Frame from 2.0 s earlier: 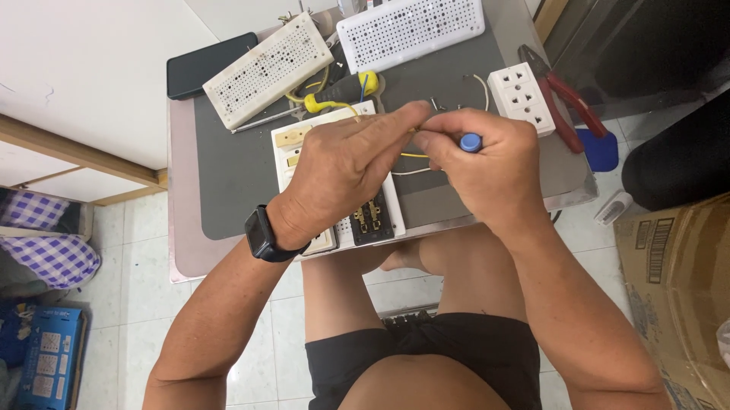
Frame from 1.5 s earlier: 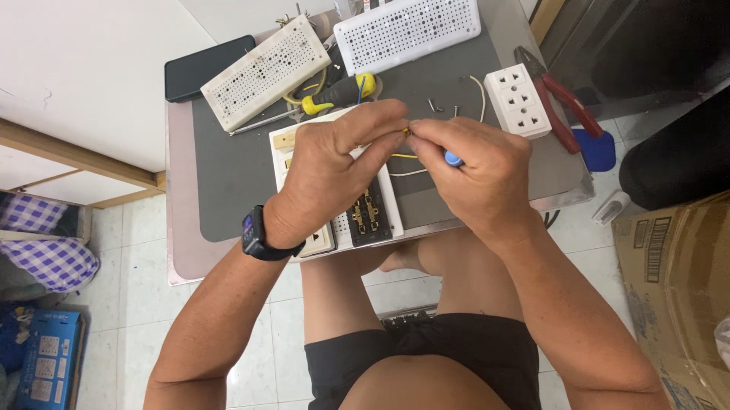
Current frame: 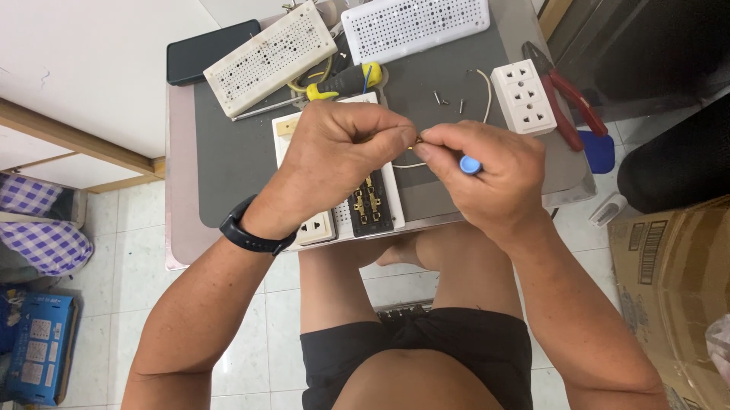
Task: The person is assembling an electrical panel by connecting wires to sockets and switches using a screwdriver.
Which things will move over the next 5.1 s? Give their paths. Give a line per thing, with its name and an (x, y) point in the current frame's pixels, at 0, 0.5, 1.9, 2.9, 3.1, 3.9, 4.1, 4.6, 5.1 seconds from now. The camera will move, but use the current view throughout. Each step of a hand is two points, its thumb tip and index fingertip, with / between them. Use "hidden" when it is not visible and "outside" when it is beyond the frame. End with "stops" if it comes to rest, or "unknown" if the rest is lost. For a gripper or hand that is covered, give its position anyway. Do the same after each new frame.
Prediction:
black screwdriver with blue cap: (470, 165) (455, 174) (453, 186) (456, 179) (453, 177) (443, 171) (440, 173) hidden hidden
short yellow wire: (413, 145) (406, 139) (377, 153) (313, 241) (303, 254) (305, 257) (303, 253) (301, 249) (312, 252)
small brass terminal screw: (417, 139) (415, 136) (403, 156) hidden hidden hidden hidden hidden hidden
left hand: (407, 134)/(414, 150) (396, 138)/(415, 134) (390, 155)/(391, 160) (333, 188)/(335, 201) (336, 194)/(322, 221) (327, 198)/(309, 215) (326, 204)/(310, 210) (343, 198)/(321, 214) (345, 203)/(335, 217)
right hand: (418, 136)/(428, 144) (425, 134)/(426, 138) (412, 155)/(414, 162) (354, 178)/(374, 194) (358, 180)/(364, 193) (364, 184)/(386, 212) (373, 192)/(390, 220) (380, 189)/(389, 210) (373, 190)/(391, 211)

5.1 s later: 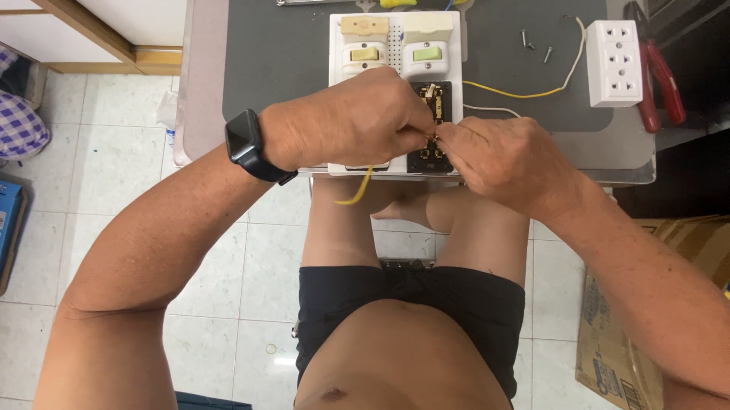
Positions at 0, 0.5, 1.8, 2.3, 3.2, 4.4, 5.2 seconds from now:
black screwdriver with blue cap: hidden hidden (499, 145) (513, 124) (466, 119) (563, 73) (475, 132)
short yellow wire: (366, 180) (373, 187) (417, 132) (369, 122) (363, 117) (424, 130) (420, 116)
left hand: (420, 133)/(404, 146) (426, 113)/(396, 135) (414, 128)/(417, 132) (420, 120)/(426, 125) (419, 121)/(427, 126) (413, 118)/(414, 129) (409, 108)/(418, 115)
right hand: (452, 125)/(465, 153) (465, 124)/(467, 149) (468, 110)/(463, 123) (601, 47)/(595, 18) (523, 46)/(504, 15) (513, 64)/(503, 112) (453, 120)/(452, 127)

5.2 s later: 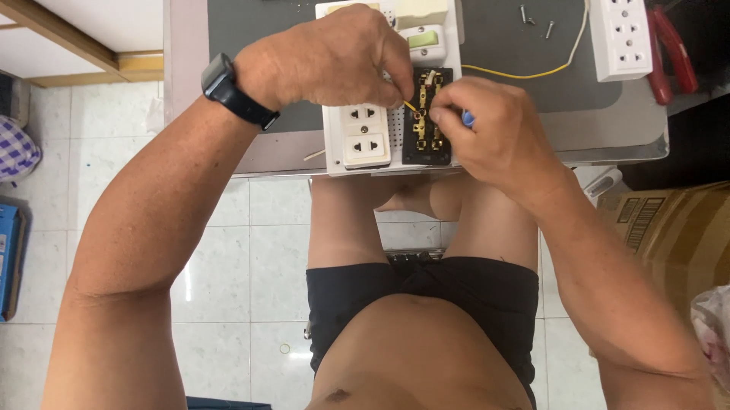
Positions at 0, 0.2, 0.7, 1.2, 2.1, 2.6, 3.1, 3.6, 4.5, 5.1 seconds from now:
black screwdriver with blue cap: (468, 118) (517, 102) (537, 125) (571, 115) (689, 71) (604, 117) (604, 119) (613, 128) (584, 137) (573, 154)
short yellow wire: (408, 106) (421, 97) (520, 18) (562, 15) (610, 14) (628, 24) (639, 31) (627, 31) (571, 43) (537, 50)
small brass terminal screw: hidden hidden hidden hidden (707, 1) (686, 8) (685, 19) (676, 19) hidden hidden
left hand: (396, 99)/(406, 105) (413, 87)/(418, 94) (505, 26)/(511, 31) (554, 26)/(545, 38) (595, 29)/(595, 33) (622, 18)/(635, 24) (659, 21)/(655, 21) (638, 9)/(635, 21) (589, 17)/(601, 29) (553, 55)/(543, 72)
right hand: (443, 108)/(443, 115) (471, 88)/(468, 98) (538, 44)/(540, 37) (573, 35)/(568, 26) (638, 21)/outside (655, 19)/outside (647, 31)/outside (631, 33)/(633, 10) (606, 29)/(584, 11) (542, 61)/(527, 46)

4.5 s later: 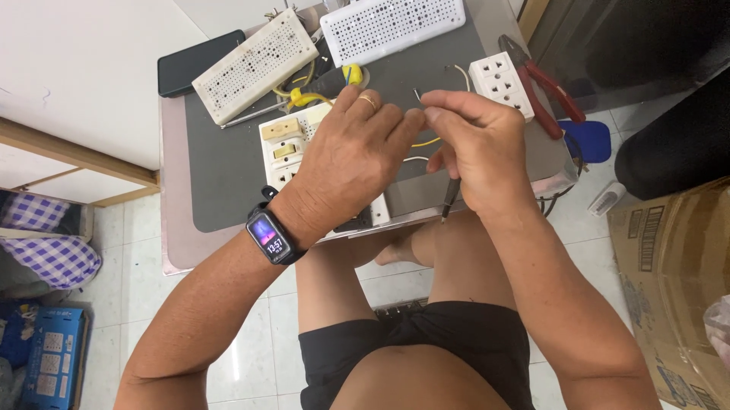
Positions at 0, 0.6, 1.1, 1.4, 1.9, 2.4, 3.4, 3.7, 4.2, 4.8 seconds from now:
black screwdriver with blue cap: (453, 188) (439, 205) (413, 224) (399, 237) (386, 231) (390, 233) (421, 177) (352, 190) (335, 190) (331, 191)
short yellow wire: (398, 129) (378, 137) (341, 167) (322, 182) (327, 182) (330, 175) (339, 191) stops
left hand: (399, 111)/(412, 117) (381, 142)/(387, 152) (330, 170)/(336, 182) (292, 174)/(303, 191) (296, 166)/(296, 190) (298, 161)/(296, 181) (322, 174)/(309, 186) stops
right hand: (430, 110)/(420, 98) (386, 144)/(380, 132) (343, 177)/(339, 184) (337, 194)/(338, 209) (336, 188)/(336, 199) (330, 188)/(340, 204) (424, 158)/(410, 132) (359, 169)/(350, 143) (336, 166)/(325, 149) (334, 165)/(321, 153)

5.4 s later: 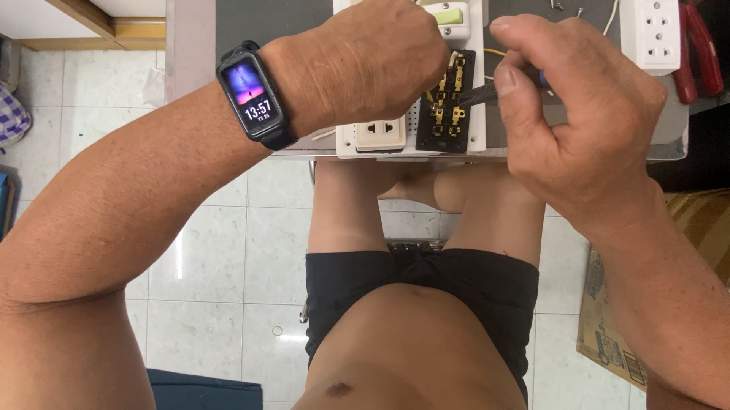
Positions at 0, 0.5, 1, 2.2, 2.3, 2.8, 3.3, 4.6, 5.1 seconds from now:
black screwdriver with blue cap: (489, 92) (494, 96) (489, 91) (481, 87) (477, 87) (477, 89) (473, 90) (450, 86) (444, 90)
short yellow wire: (429, 96) (428, 97) (429, 97) (427, 96) (426, 96) (427, 96) (429, 100) (418, 86) (423, 70)
left hand: (403, 71)/(391, 82) (401, 72)/(392, 84) (403, 71)/(394, 83) (400, 71)/(391, 84) (396, 70)/(387, 85) (397, 73)/(388, 88) (400, 78)/(392, 90) (392, 55)/(371, 73) (412, 18)/(382, 40)
right hand: (515, 57)/(498, 33) (521, 55)/(509, 32) (514, 51)/(504, 26) (506, 51)/(492, 26) (503, 53)/(484, 30) (502, 55)/(480, 29) (497, 53)/(480, 26) (468, 55)/(485, 53) (457, 62)/(503, 52)

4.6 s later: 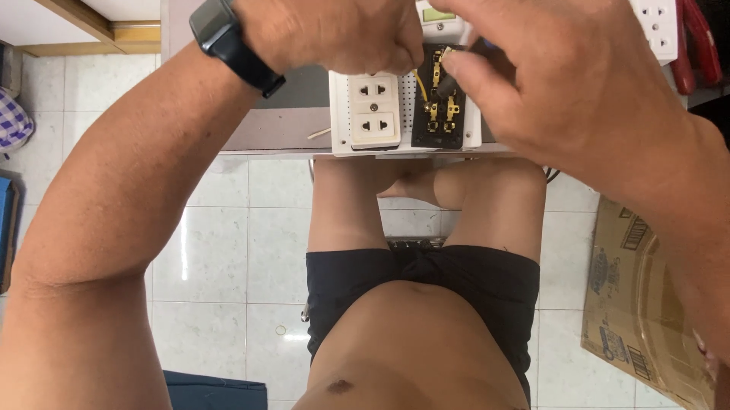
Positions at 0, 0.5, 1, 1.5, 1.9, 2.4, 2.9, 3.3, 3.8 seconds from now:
black screwdriver with blue cap: (452, 82) (446, 86) (474, 70) (464, 69) (463, 69) (464, 63) (448, 83) (460, 67) (459, 57)
short yellow wire: (420, 83) (424, 67) (433, 68) (433, 71) (431, 73) (430, 74) (429, 73) (432, 76) (429, 87)
left hand: (393, 53)/(373, 70) (413, 14)/(382, 37) (422, 35)/(405, 63) (435, 51)/(425, 59) (428, 55)/(432, 57) (434, 54)/(416, 64) (432, 55)/(441, 44) (440, 51)/(402, 58) (431, 54)/(427, 65)
right hand: (470, 50)/(487, 47) (459, 58)/(505, 46) (469, 69)/(529, 56) (498, 57)/(498, 31) (468, 61)/(519, 45) (486, 68)/(479, 33) (439, 66)/(522, 53) (448, 61)/(472, 57) (430, 44)/(495, 47)

